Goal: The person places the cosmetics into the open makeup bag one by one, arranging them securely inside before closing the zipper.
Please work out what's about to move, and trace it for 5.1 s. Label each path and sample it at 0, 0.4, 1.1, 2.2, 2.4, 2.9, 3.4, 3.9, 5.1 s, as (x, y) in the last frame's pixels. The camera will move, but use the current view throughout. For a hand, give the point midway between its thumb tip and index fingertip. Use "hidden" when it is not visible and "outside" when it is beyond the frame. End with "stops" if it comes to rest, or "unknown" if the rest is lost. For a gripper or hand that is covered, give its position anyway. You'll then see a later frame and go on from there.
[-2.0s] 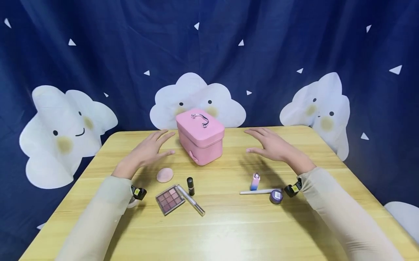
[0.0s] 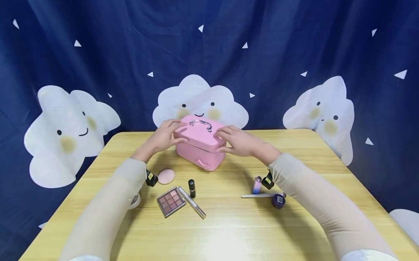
pink makeup case: (201, 144) (200, 143) (205, 147) (215, 153) (216, 155) (217, 157) (217, 157) (217, 156) (217, 151)
left hand: (185, 133) (183, 132) (185, 140) (196, 152) (197, 155) (198, 157) (196, 152) (195, 140) (191, 156)
right hand: (215, 143) (210, 143) (220, 143) (235, 152) (237, 153) (239, 156) (240, 152) (243, 140) (240, 115)

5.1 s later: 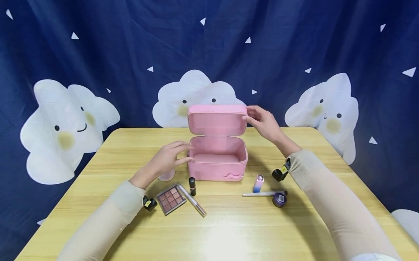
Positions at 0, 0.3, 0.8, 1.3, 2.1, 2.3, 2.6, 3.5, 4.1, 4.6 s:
right hand: (243, 113) (242, 110) (242, 114) (241, 119) (242, 121) (242, 122) (243, 125) (246, 114) (250, 118) (253, 125)

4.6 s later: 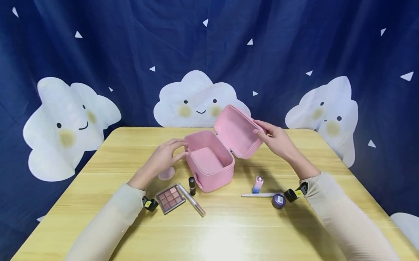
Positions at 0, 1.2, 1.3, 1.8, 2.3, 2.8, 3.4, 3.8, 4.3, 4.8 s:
black lipstick: (192, 186) (191, 184) (190, 181) (189, 157) (201, 142) (209, 137) (212, 141) (213, 142) stops
left hand: (186, 149) (189, 180) (188, 177) (186, 152) (199, 136) (209, 132) (211, 138) (212, 138) (213, 135) (219, 143)
right hand: (253, 125) (257, 132) (257, 132) (257, 133) (256, 134) (257, 134) stops

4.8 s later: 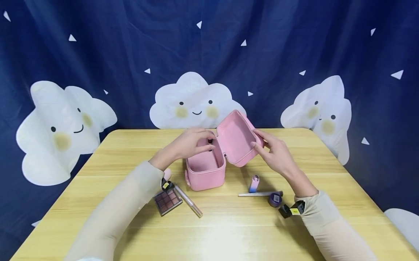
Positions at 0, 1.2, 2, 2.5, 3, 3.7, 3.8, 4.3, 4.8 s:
pink and blue lipstick: (254, 184) (254, 184) (253, 187) (247, 182) (236, 170) (209, 146) (207, 145) stops
left hand: (214, 143) (258, 181) (258, 183) (251, 178) (237, 164) (210, 140) (207, 138) stops

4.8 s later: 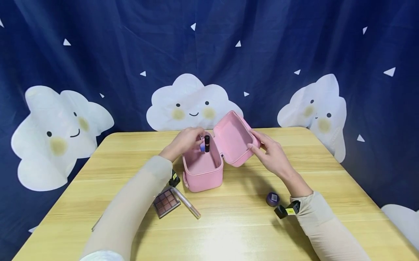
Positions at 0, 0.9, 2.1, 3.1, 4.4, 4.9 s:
round pink powder puff: (160, 177) (160, 177) (160, 177) (160, 176) (160, 167) (168, 153)
left hand: (203, 139) (204, 139) (189, 141) (166, 169) (165, 168) (174, 152)

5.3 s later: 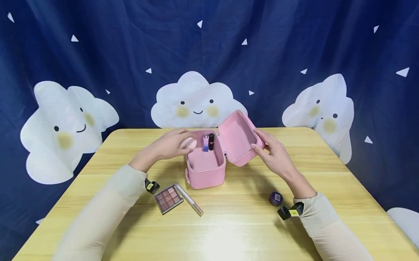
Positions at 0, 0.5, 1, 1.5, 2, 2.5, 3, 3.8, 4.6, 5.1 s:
round pink powder puff: (188, 144) (197, 142) (200, 144) (200, 147) (197, 151) stops
left hand: (193, 144) (201, 141) (201, 146) (199, 150) (194, 150) (197, 143) (187, 143) (173, 172) (176, 198) (174, 200)

